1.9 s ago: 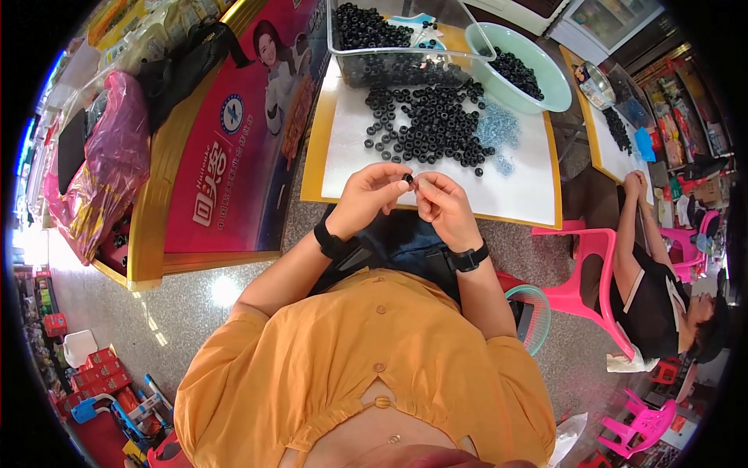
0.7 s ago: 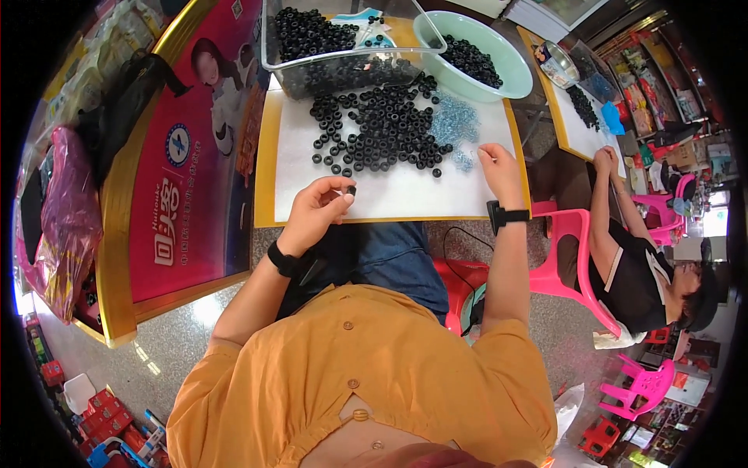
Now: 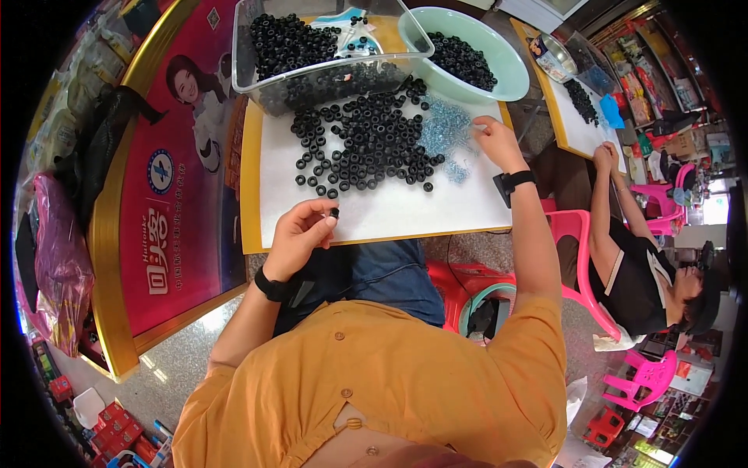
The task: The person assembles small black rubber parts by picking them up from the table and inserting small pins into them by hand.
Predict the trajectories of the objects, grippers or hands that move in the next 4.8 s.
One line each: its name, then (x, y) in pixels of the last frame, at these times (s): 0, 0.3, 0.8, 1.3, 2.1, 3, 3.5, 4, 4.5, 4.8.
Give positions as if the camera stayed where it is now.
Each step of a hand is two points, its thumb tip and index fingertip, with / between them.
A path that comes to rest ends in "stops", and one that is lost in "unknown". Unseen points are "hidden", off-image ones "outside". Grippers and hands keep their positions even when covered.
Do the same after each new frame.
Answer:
small black rubber ring: (334, 213) (335, 213) (337, 214) (359, 224) (342, 213) (345, 224) (352, 217) (355, 208) (336, 209) (337, 206)
tiny translucent blue pin: (472, 126) (481, 143) (474, 164) (391, 219) (344, 221) hidden hidden hidden hidden hidden
left hand: (331, 220)/(336, 207) (333, 221)/(338, 207) (336, 221)/(339, 208) (357, 233)/(360, 217) (340, 216)/(343, 199) (339, 222)/(349, 212) (347, 225)/(353, 214) (352, 218)/(357, 205) (336, 217)/(339, 197) (338, 213)/(342, 199)
right hand: (479, 132)/(477, 124) (484, 146)/(483, 142) (479, 168)/(477, 162) (395, 219)/(396, 210) (352, 227)/(352, 225) (356, 228)/(344, 215) outside outside outside/(488, 446) (433, 131)/(435, 130)

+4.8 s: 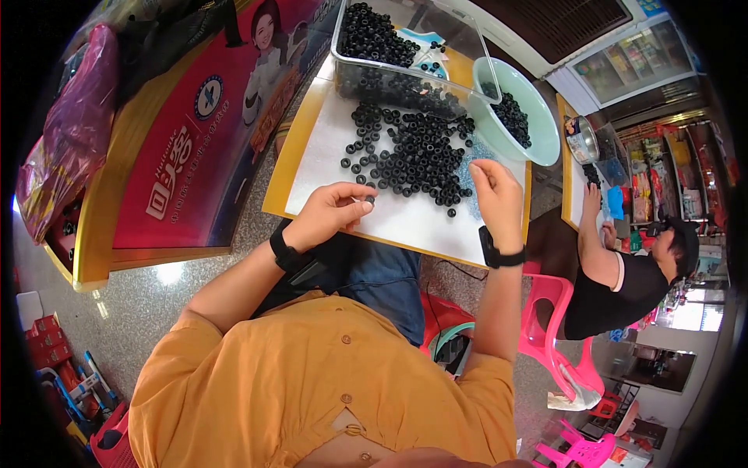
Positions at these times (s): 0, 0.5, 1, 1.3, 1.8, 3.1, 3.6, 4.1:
small black rubber ring: (369, 200) (368, 207) (370, 207) (371, 207) (384, 219) (389, 237) (389, 239) (390, 257)
small black rubber ring: hidden hidden hidden (443, 132) (405, 220) (400, 238) (398, 238) (397, 261)
left hand: (370, 206)/(375, 195) (367, 213)/(374, 204) (369, 212)/(377, 204) (369, 214)/(376, 205) (383, 228)/(390, 212) (388, 247)/(393, 230) (384, 249)/(392, 230) (385, 268)/(399, 251)
right hand: (477, 167)/(477, 166) (451, 140)/(447, 131) (449, 127)/(450, 130) (449, 128)/(453, 132) (412, 222)/(408, 210) (402, 241)/(403, 231) (402, 244)/(401, 234) (411, 257)/(385, 246)

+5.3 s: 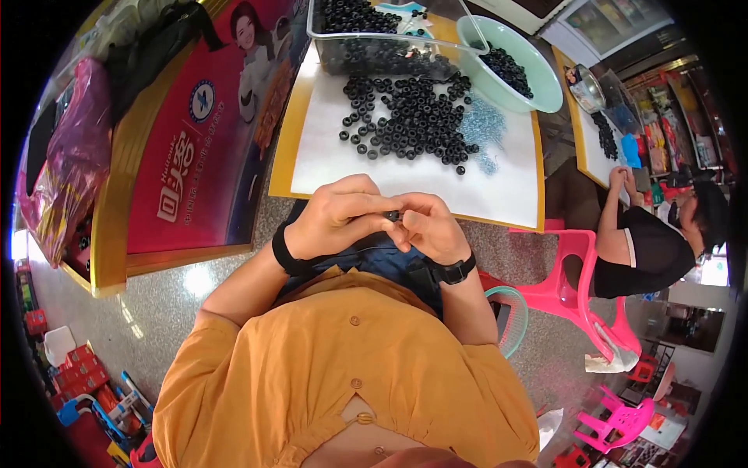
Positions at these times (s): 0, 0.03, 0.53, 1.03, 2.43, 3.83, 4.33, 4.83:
small black rubber ring: (392, 215) (392, 216) (398, 196) (427, 166) hidden hidden hidden hidden
small black rubber ring: (397, 216) (398, 216) (405, 198) (431, 166) hidden hidden hidden hidden
small black rubber ring: hidden hidden hidden hidden hidden (389, 173) (386, 167) (371, 178)
left hand: (387, 223)/(401, 203) (385, 224)/(401, 204) (392, 205)/(399, 187) (389, 195)/(394, 173) (378, 178)/(381, 175) (387, 175)/(393, 156) (383, 172)/(385, 163) (375, 184)/(372, 171)
right hand: (408, 211)/(386, 206) (408, 213)/(386, 207) (413, 188)/(388, 190) (436, 165)/(426, 161) (470, 109)/(475, 103) (389, 181)/(388, 163) (395, 180)/(391, 162) (515, 164)/(515, 160)

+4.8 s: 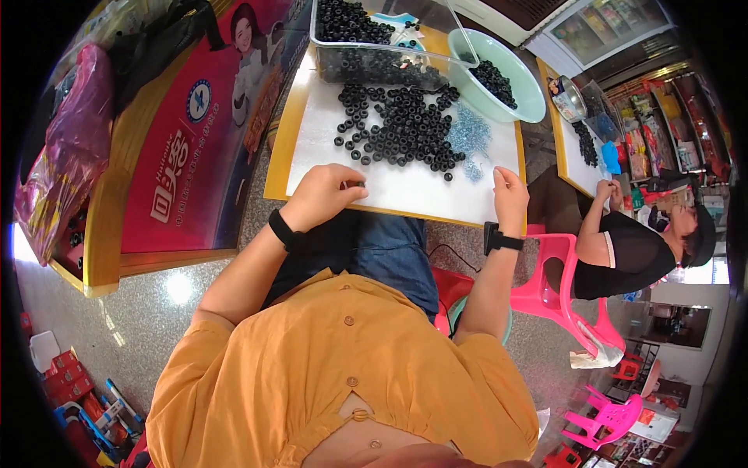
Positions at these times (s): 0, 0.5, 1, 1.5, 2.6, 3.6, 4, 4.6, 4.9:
small black rubber ring: (361, 185) (359, 180) (369, 182) (382, 181) hidden hidden (384, 194) (385, 203) (380, 190)
tiny translucent blue pin: hidden (493, 157) (468, 166) (387, 180) hidden hidden (391, 192) (389, 202) hidden
left hand: (365, 190)/(362, 178) (363, 188)/(358, 176) (371, 188)/(372, 180) (380, 181)/(384, 185) (376, 191)/(377, 186) (381, 187)/(389, 187) (386, 203)/(392, 190) (386, 208)/(389, 202) (386, 198)/(391, 197)
right hand: (497, 172)/(497, 168) (497, 159)/(497, 155) (476, 163)/(467, 167) (393, 184)/(390, 176) (386, 187)/(385, 194) (395, 186)/(392, 178) (397, 194)/(395, 185) (393, 201)/(389, 192) (391, 203)/(383, 187)

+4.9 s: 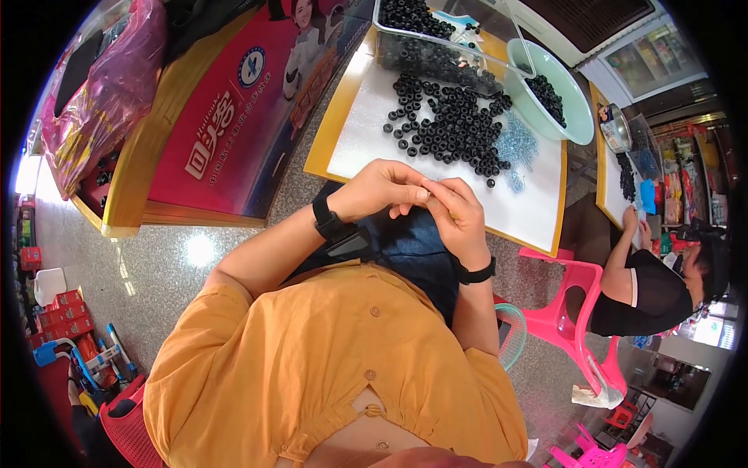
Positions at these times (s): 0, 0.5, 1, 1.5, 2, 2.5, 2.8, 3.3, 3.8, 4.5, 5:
small black rubber ring: (422, 183) (416, 162) (413, 167) (417, 168) (418, 172) (420, 173) (419, 172) (433, 194) stops
small black rubber ring: hidden hidden hidden hidden hidden hidden (456, 147) (443, 193) (441, 196) stops
left hand: (427, 191)/(432, 191) (416, 168)/(421, 163) (413, 172)/(417, 167) (417, 174)/(420, 169) (419, 177)/(423, 172) (419, 179)/(425, 173) (419, 179)/(425, 170) (432, 206)/(440, 188) (430, 201)/(437, 186) (433, 200)/(441, 189) (435, 202)/(445, 193)
right hand: (430, 198)/(426, 180) (457, 183)/(459, 171) (527, 191)/(528, 186) (511, 170)/(517, 159) (447, 100)/(449, 102) (453, 95)/(456, 96) (461, 147)/(453, 140) (448, 198)/(447, 184) (441, 201)/(441, 188) (448, 203)/(448, 190) (449, 205)/(451, 193)

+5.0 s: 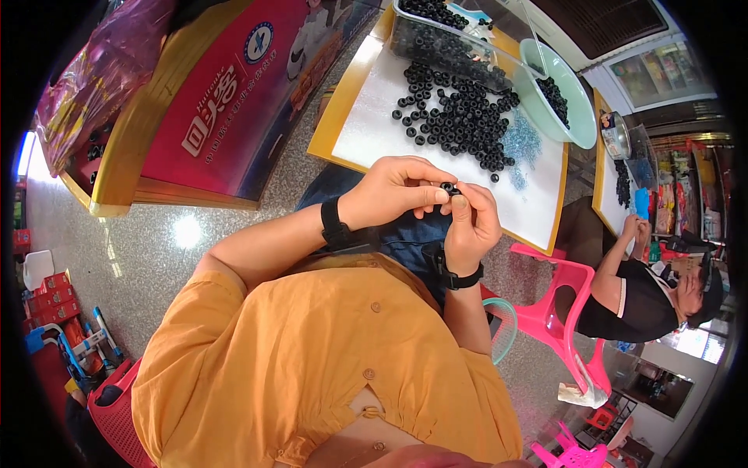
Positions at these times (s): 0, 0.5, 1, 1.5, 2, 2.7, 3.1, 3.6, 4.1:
small black rubber ring: (446, 187) (443, 187) (442, 189) (437, 192) (430, 195) (459, 173) hidden hidden hidden
small black rubber ring: (455, 191) (451, 190) (449, 191) (443, 194) (434, 196) (461, 175) hidden hidden hidden
small black rubber ring: hidden hidden hidden hidden hidden hidden hidden (494, 109) (442, 158)
left hand: (444, 193)/(454, 186) (441, 199)/(448, 183) (439, 200)/(449, 183) (433, 202)/(446, 183) (426, 207)/(442, 190) (430, 190)/(442, 172) (427, 175)/(429, 168) (427, 175)/(429, 170) (432, 171)/(443, 152)
right hand: (457, 197)/(459, 185) (452, 195)/(454, 185) (449, 195)/(452, 185) (450, 191)/(436, 182) (443, 194)/(427, 189) (465, 175)/(458, 174) (561, 109)/(571, 100) (495, 109)/(498, 108) (454, 153)/(439, 154)

